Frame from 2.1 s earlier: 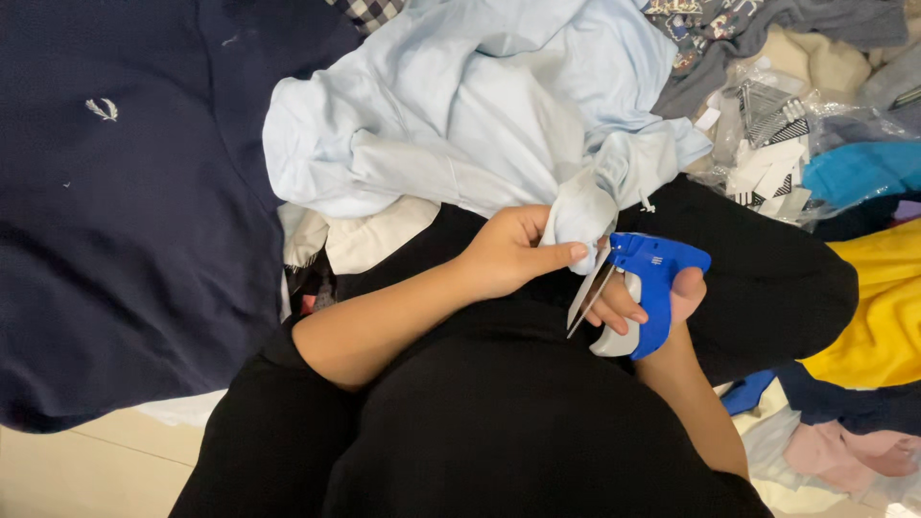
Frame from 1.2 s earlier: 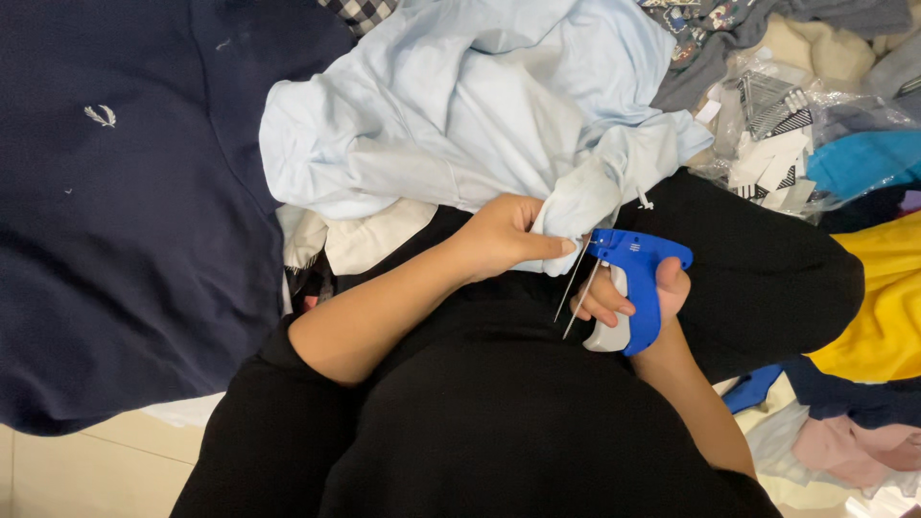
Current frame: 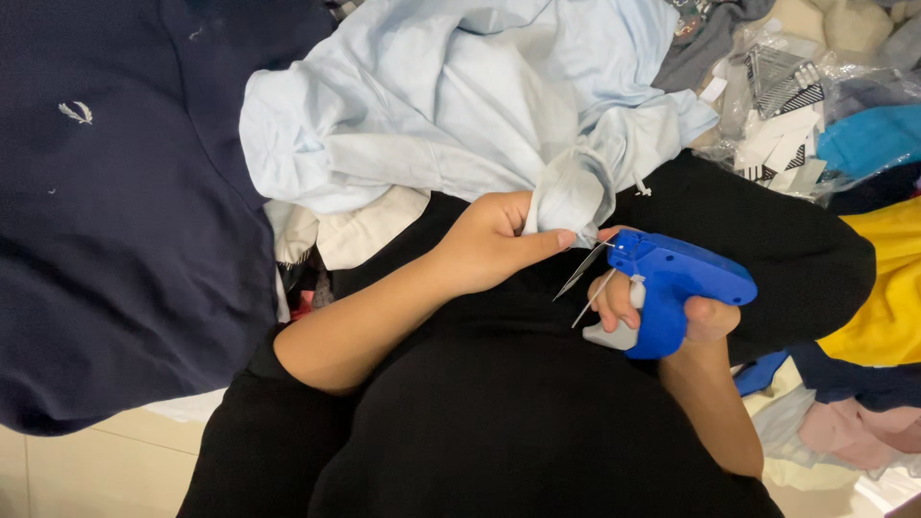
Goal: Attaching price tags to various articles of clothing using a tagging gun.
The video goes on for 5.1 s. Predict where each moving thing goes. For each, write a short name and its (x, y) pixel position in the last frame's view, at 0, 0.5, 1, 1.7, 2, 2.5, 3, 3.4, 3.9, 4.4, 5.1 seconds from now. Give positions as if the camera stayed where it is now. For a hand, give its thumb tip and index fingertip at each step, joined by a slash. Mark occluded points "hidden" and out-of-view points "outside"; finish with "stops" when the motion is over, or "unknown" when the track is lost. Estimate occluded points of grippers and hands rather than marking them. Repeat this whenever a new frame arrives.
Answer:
blue tagging gun: (668, 285) (656, 280) (661, 282) (667, 284) (668, 284) (668, 286) (667, 288) (662, 287) (647, 273) (639, 274) (629, 264)
striped price tag: (578, 272) (567, 256) (570, 260) (573, 264) (574, 263) (574, 266) (580, 284) (580, 284) (582, 270) (572, 267) (570, 258)
left hand: (567, 240)/(568, 242) (579, 214)/(579, 216) (584, 230)/(583, 223) (579, 239)/(583, 226) (582, 240)/(587, 229) (579, 243)/(582, 236) (586, 251)/(589, 243) (588, 247)/(589, 242) (591, 244)/(590, 246) (579, 246)/(569, 251) (569, 224)/(561, 221)
right hand: (703, 323)/(601, 246) (686, 325)/(603, 234) (703, 330)/(617, 235) (712, 331)/(615, 237) (712, 332)/(615, 237) (711, 334)/(615, 237) (714, 339)/(617, 241) (694, 330)/(610, 245) (683, 302)/(603, 248) (663, 288)/(602, 279) (662, 265)/(595, 271)

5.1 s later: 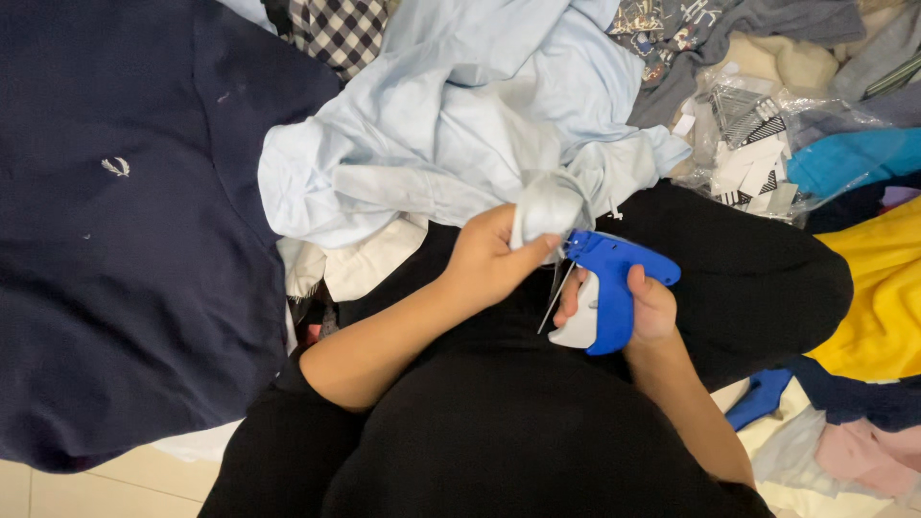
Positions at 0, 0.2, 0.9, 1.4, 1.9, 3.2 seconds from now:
light blue collared shirt on hanger: (468, 132) (468, 128) (503, 113) (487, 102) (454, 92) (470, 77)
blue tagging gun: (610, 281) (654, 275) (755, 137) (763, 130) stops
left hand: (552, 245)/(545, 244) (503, 200)/(500, 202) (453, 246)/(481, 199) (438, 182)/(462, 176) (466, 183)/(430, 140) (545, 186)/(558, 167)
right hand: (641, 280)/(583, 290) (687, 270)/(623, 281) (771, 146)/(760, 165) (614, 206)/(616, 161) (681, 167)/(681, 169) (637, 221)/(655, 219)

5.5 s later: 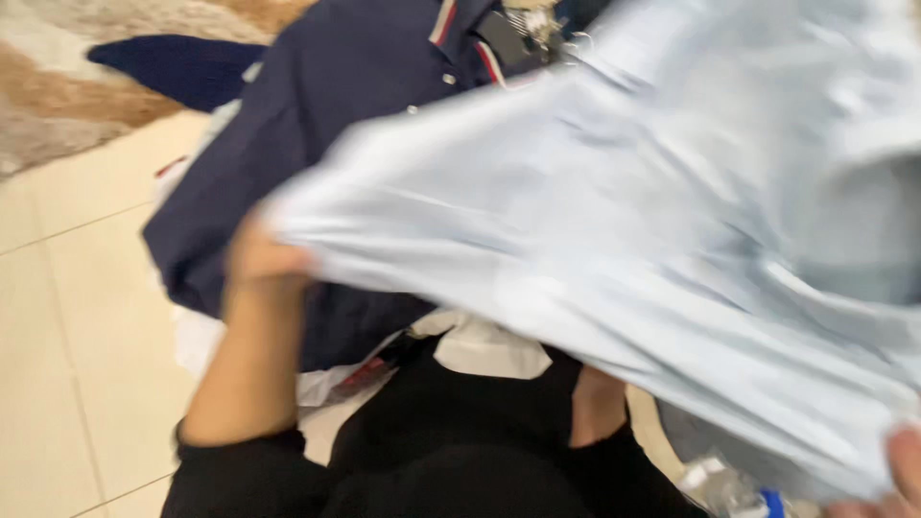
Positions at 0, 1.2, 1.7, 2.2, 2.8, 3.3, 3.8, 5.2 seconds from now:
light blue collared shirt on hanger: (662, 230) (284, 171) stops
gray printed polo shirt on hanger: hidden (714, 344) (816, 359) (746, 363) (692, 346) (809, 383) (682, 335) (679, 371)
left hand: (321, 266)/(317, 205) (649, 349)/(636, 345) (675, 350)/(673, 317) (649, 407)/(642, 396) (650, 406)/(657, 392) (646, 405)/(650, 394) (647, 427)/(644, 408) (641, 436)/(659, 433)
right hand: (821, 474)/(870, 422) (754, 426)/(762, 456) (733, 403)/(760, 397) (659, 451)/(661, 444) (749, 457)/(744, 467) (804, 494)/(800, 508) outside (672, 478)/(675, 472)

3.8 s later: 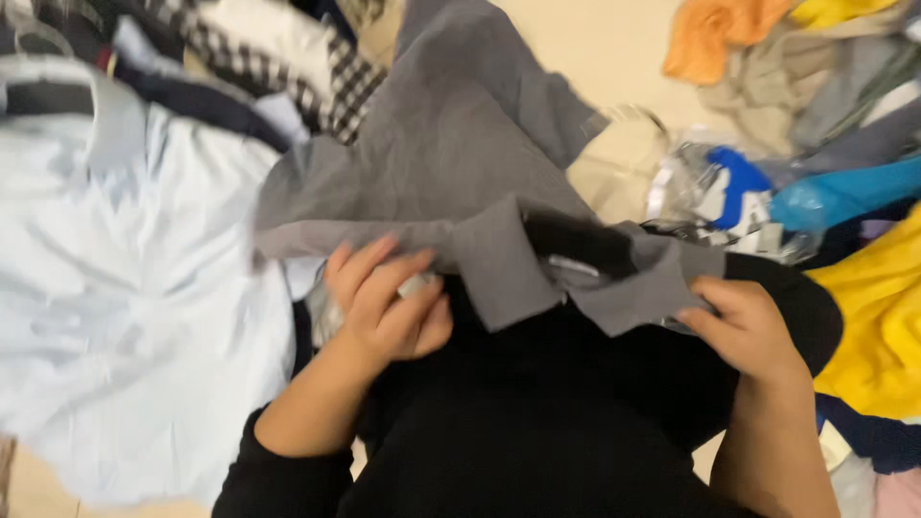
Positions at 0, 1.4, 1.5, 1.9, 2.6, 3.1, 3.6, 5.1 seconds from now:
gray printed polo shirt on hanger: (453, 165) (476, 204) (476, 203) (476, 200) (507, 184) (516, 177) (504, 176) (460, 190)
left hand: (454, 313)/(440, 298) (509, 278)/(523, 259) (507, 277)/(523, 259) (512, 278)/(529, 285) (551, 312)/(543, 308) (557, 298)/(540, 306) (543, 267)/(533, 275) (528, 275)/(533, 273)
right hand: (674, 319)/(688, 315) (552, 295)/(550, 288) (544, 304)/(547, 283) (545, 298)/(552, 299) (654, 235)/(665, 217) (731, 240)/(758, 224) (739, 233)/(768, 226) (703, 191)/(710, 186)

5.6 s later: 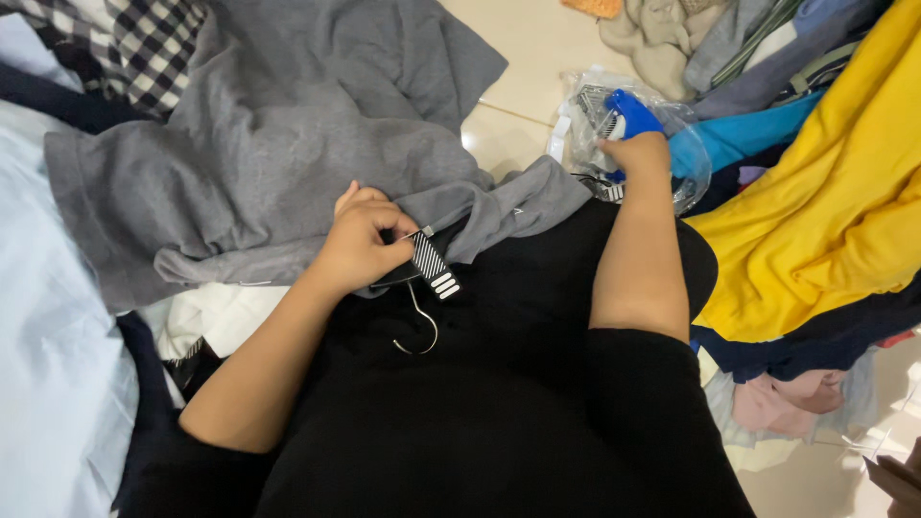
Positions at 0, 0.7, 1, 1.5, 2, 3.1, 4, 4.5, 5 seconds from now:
blue tagging gun: (630, 118) (533, 245) (510, 253) (511, 252) (504, 259) (474, 268) (470, 265) stops
gray printed polo shirt on hanger: (317, 151) (287, 177) (284, 184) (285, 194) (284, 199) (275, 197) (264, 192) (274, 190) (280, 189)
striped price tag: (433, 265) (437, 264) (437, 266) (438, 266) (435, 267) (412, 244) (412, 255) hidden hidden
left hand: (414, 251)/(416, 251) (423, 249)/(427, 242) (424, 249)/(431, 241) (423, 250)/(430, 242) (421, 251)/(428, 245) (416, 251)/(405, 222) (390, 256)/(387, 241) (418, 280)/(416, 243) (417, 275)/(418, 241)
right hand: (598, 150)/(626, 123) (512, 288)/(537, 261) (496, 295)/(521, 270) (494, 292)/(519, 265) (490, 298)/(521, 274) (474, 293)/(494, 291) (468, 292)/(469, 263) (460, 296)/(463, 266) (463, 287)/(458, 269)

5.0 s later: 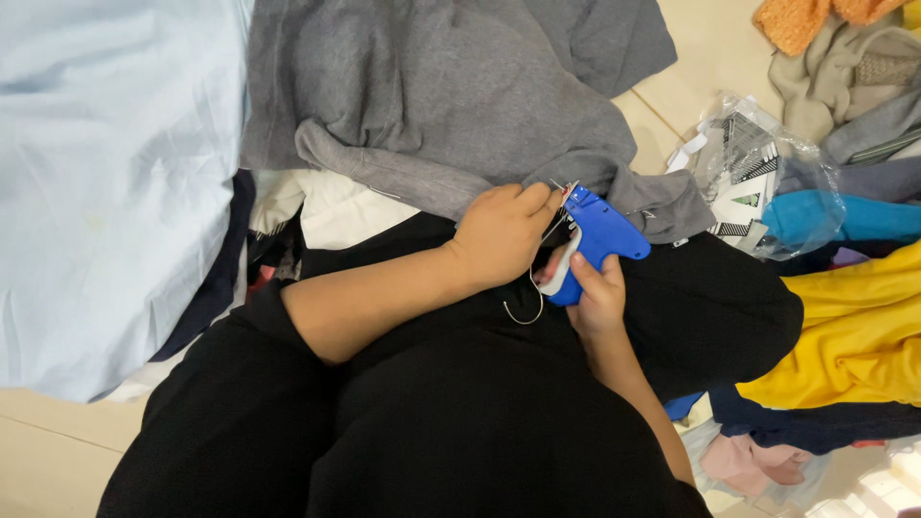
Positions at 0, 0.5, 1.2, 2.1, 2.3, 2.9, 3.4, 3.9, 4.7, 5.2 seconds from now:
blue tagging gun: (596, 240) (590, 243) (766, 276) (772, 188) stops
gray printed polo shirt on hanger: (446, 94) (459, 93) (506, 68) (532, 65) (552, 75) (527, 71) (673, 0) outside outside outside
striped price tag: hidden hidden (579, 207) (607, 184) (603, 188) (590, 201) hidden hidden hidden hidden
left hand: (545, 235)/(563, 202) (559, 217)/(559, 205) (557, 190)/(546, 199) (577, 168)/(586, 161) (606, 214)/(617, 209) (545, 196)/(581, 188) (426, 168)/(395, 95) (538, 76)/outside outside (417, 77)/outside
right hand: (577, 262)/(574, 243) (576, 264)/(576, 249) (741, 295)/(750, 265) (659, 239)/(674, 200) (655, 250)/(683, 194) (637, 215)/(671, 162) (886, 254)/(877, 244) outside outside (813, 191)/(797, 145)

